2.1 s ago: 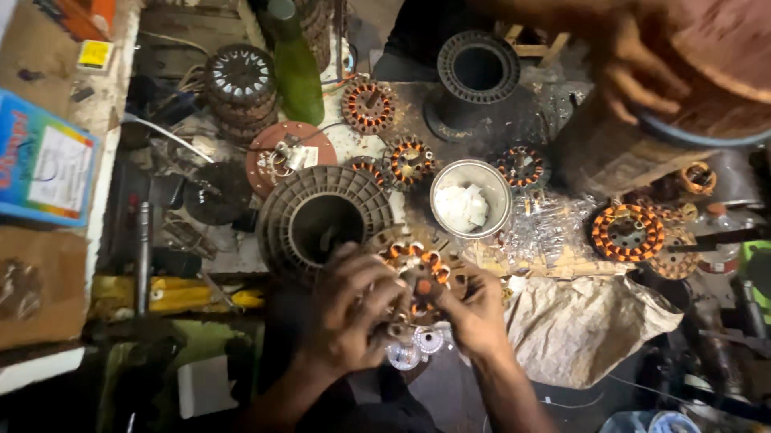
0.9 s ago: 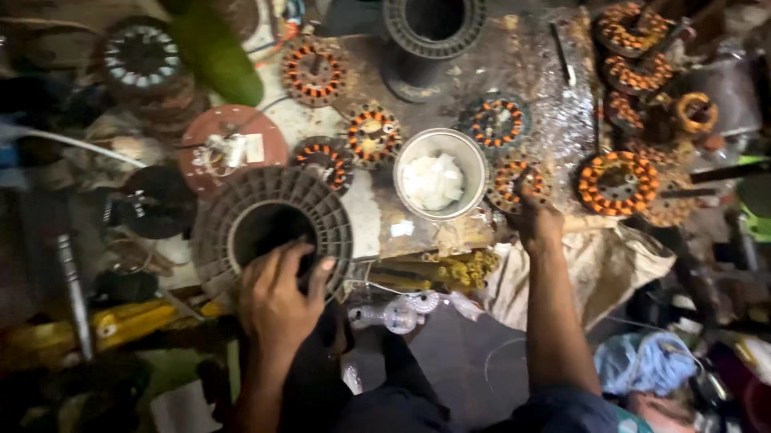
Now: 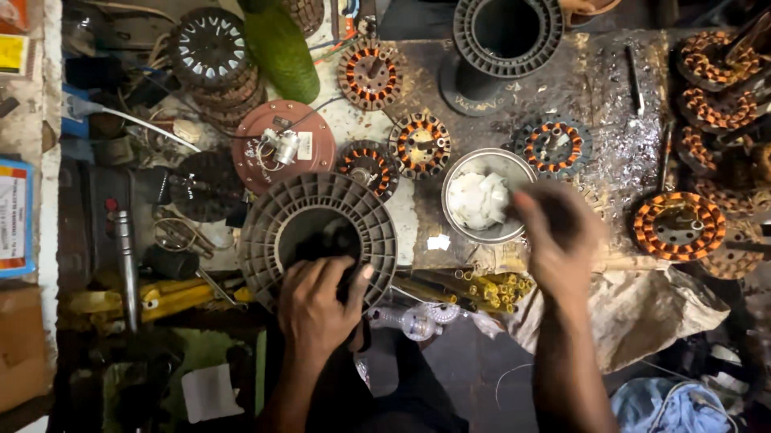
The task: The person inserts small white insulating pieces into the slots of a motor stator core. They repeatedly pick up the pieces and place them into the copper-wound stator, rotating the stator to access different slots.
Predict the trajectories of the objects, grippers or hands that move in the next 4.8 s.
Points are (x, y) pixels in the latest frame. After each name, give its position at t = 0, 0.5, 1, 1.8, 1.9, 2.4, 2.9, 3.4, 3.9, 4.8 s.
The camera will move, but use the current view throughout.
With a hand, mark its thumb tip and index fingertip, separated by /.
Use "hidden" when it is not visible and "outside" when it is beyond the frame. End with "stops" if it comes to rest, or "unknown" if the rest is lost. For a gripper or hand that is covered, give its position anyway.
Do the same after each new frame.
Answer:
copper-wound stator with brown core and shaft: (370, 76) (373, 77) (369, 75) (353, 294) (340, 327) (338, 303) (320, 279) (322, 270) (319, 268) (313, 279)
left hand: (369, 269)/(350, 262) (372, 269)/(354, 266) (367, 267)/(350, 267) (357, 360)/(309, 308) (353, 347)/(326, 313) (346, 330)/(341, 308) (323, 299)/(319, 260) (319, 294)/(321, 254) (329, 280)/(307, 248) (323, 291)/(299, 260)
right hand: (519, 198)/(522, 189) (379, 62)/(386, 45) (378, 73)/(378, 69) (406, 326)/(393, 312) (389, 360)/(381, 331) (393, 370)/(396, 348) (357, 302)/(360, 265) (344, 281)/(337, 251) (401, 320)/(405, 313) (447, 284)/(452, 280)

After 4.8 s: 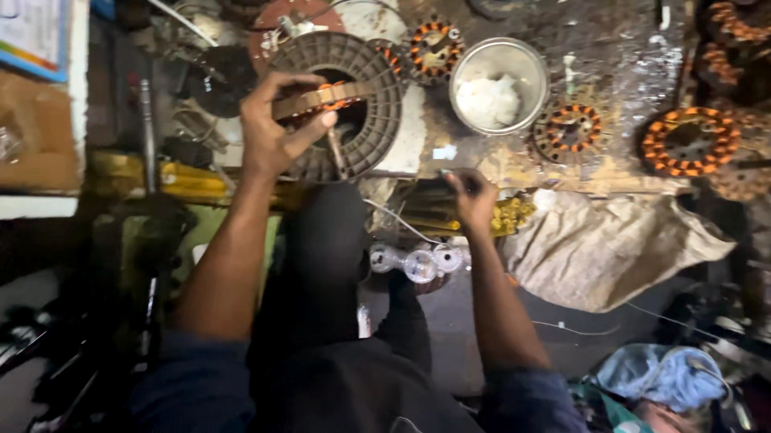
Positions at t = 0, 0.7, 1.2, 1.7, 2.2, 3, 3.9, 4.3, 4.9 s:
copper-wound stator with brown core and shaft: (323, 100) (334, 97) (334, 85) (336, 86) (333, 87) (357, 54) stops
small white insulating piece: hidden (479, 299) (449, 288) (421, 238) (358, 143) (385, 134) (366, 180) (357, 174) (355, 152)
left hand: (332, 113)/(311, 80) (340, 113)/(323, 79) (340, 97)/(327, 68) (337, 96)/(333, 66) (336, 94)/(332, 65) (327, 52)/outside (353, 160)/(360, 152) (339, 151)/(352, 140) (334, 145)/(349, 126)
right hand: (449, 177)/(454, 175) (481, 300)/(482, 300) (450, 290)/(450, 293) (422, 245)/(426, 243) (364, 148)/(370, 149) (388, 141)/(398, 140) (373, 204)/(380, 197) (366, 202)/(369, 188) (361, 171)/(370, 159)

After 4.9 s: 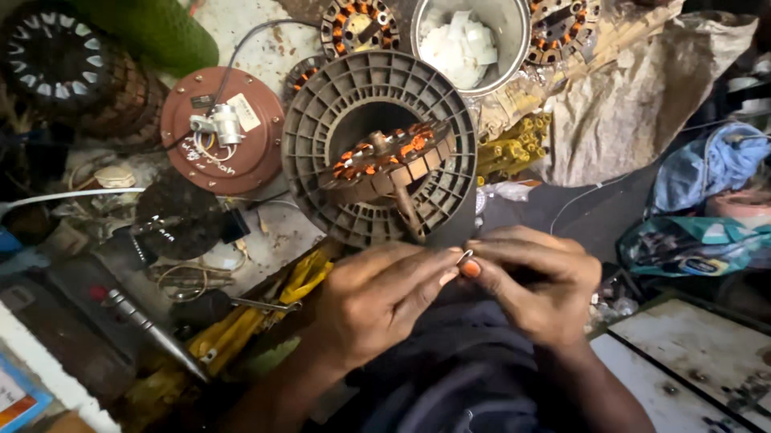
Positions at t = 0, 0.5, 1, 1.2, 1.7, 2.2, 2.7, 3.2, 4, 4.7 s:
copper-wound stator with brown core and shaft: (389, 165) (389, 165) (406, 147) (406, 146) (407, 145) (406, 151) (408, 144) (405, 153) (405, 155) (410, 151)
small white insulating piece: (464, 256) (451, 224) (435, 198) (429, 187) (455, 173) (439, 174) (438, 167) (422, 180) stops
left hand: (446, 273)/(453, 248) (442, 253)/(412, 213) (420, 167)/(427, 128) (415, 166)/(422, 125) (415, 165)/(427, 130) (423, 171)/(415, 130) (409, 185)/(414, 121) (409, 185)/(407, 139) (409, 187)/(412, 136) (405, 178)/(393, 140)
right hand: (472, 260)/(472, 242) (473, 222)/(469, 201) (435, 180)/(439, 160) (443, 190)/(446, 175) (459, 171)/(473, 168) (457, 160)/(460, 160) (450, 159)/(462, 160) (436, 173)/(442, 164) (438, 217)/(418, 182) (446, 171)/(441, 137)

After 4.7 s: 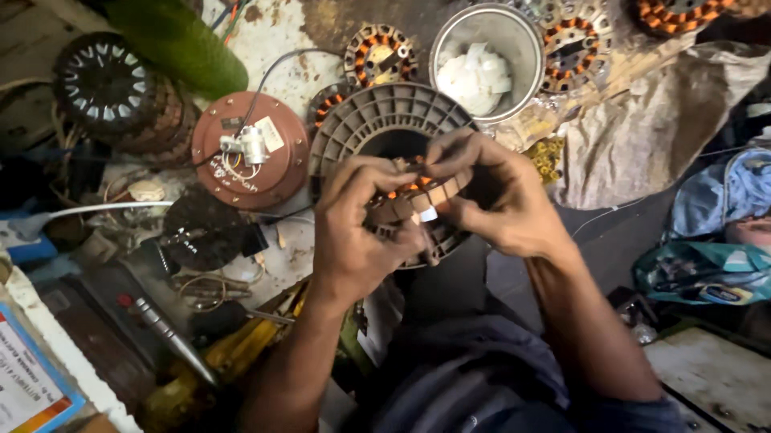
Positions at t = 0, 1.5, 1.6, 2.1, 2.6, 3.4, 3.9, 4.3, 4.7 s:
copper-wound stator with brown core and shaft: (416, 192) (416, 200) (418, 200) (418, 197) (420, 190) (406, 180) (413, 189) (429, 188) (422, 199)
small white insulating piece: (428, 214) (425, 222) (428, 223) (430, 221) (431, 218) (422, 190) (421, 191) (425, 193) hidden
left hand: (410, 216)/(400, 182) (410, 226)/(406, 188) (414, 228)/(405, 191) (424, 233)/(409, 186) (426, 225)/(409, 182) (412, 215)/(405, 178) (399, 209)/(402, 173) (401, 218)/(411, 176) (411, 212)/(414, 179)
right hand: (448, 211)/(445, 180) (450, 221)/(447, 183) (449, 219)/(439, 187) (443, 221)/(454, 203) (443, 215)/(450, 199) (442, 206)/(458, 177) (427, 224)/(437, 209) (529, 184)/(529, 171) (467, 185)/(459, 170)

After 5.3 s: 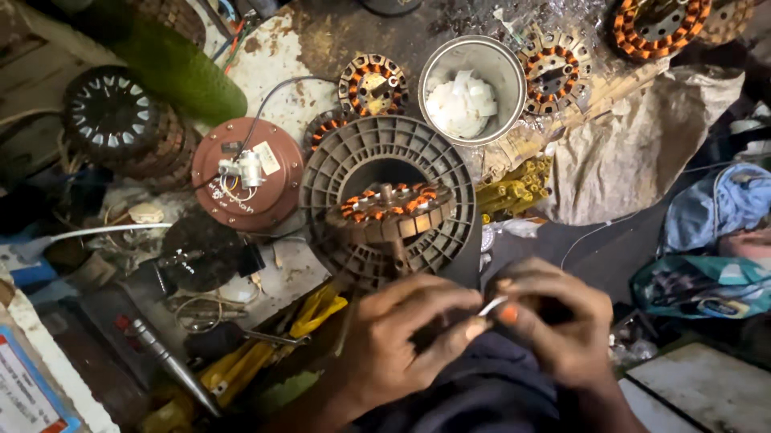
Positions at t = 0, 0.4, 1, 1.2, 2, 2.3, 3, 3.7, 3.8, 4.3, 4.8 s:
copper-wound stator with brown core and shaft: (392, 212) (392, 212) (392, 212) (392, 212) (400, 220) stops
small white insulating piece: (492, 306) (494, 335) (489, 323) (480, 330) (432, 241) (426, 243) (416, 241) stops
left hand: (474, 325)/(469, 301) (480, 340)/(480, 323) (468, 345)/(477, 318) (463, 345)/(471, 321) (404, 238)/(405, 202) (406, 234)/(409, 208) (397, 245)/(406, 207) (400, 250)/(410, 202) (400, 250)/(409, 202) (401, 248)/(407, 202) (390, 246)/(408, 201)
right hand: (506, 313)/(505, 292) (507, 345)/(504, 328) (492, 329)/(497, 311) (488, 328)/(500, 310) (442, 242)/(453, 239) (446, 245)/(443, 237) (423, 242)/(429, 233) (427, 248)/(428, 235) (428, 250)/(427, 239) (427, 261)/(427, 240) (423, 270)/(408, 245)

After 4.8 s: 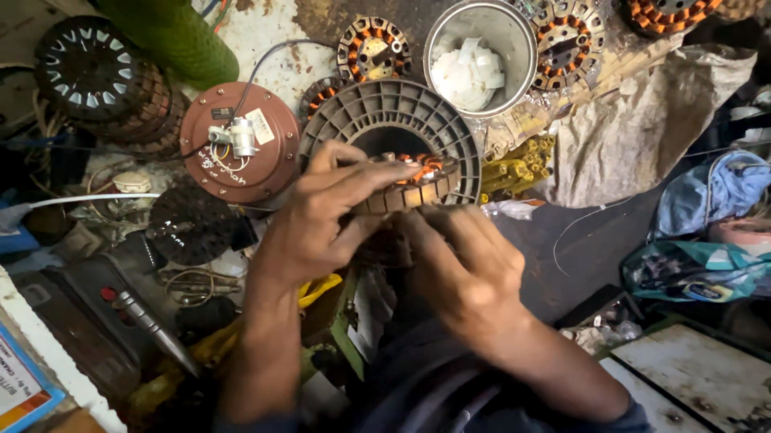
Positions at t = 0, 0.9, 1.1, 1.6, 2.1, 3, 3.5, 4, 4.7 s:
small white insulating piece: (415, 208) (418, 210) (418, 208) (416, 209) (419, 210) (420, 210) (424, 177) (424, 175) hidden
left hand: (387, 215)/(407, 165) (407, 211)/(402, 168) (414, 214)/(399, 166) (413, 214)/(393, 168) (402, 213)/(399, 169) (407, 213)/(397, 172) (413, 218)/(387, 177) (406, 210)/(383, 173) (384, 202)/(359, 165)
right hand: (423, 239)/(407, 212) (433, 204)/(445, 161) (436, 211)/(444, 193) (429, 215)/(434, 190) (436, 218)/(442, 201) (432, 223)/(442, 204) (428, 210)/(441, 193) (429, 204)/(449, 194) (506, 179)/(510, 173)

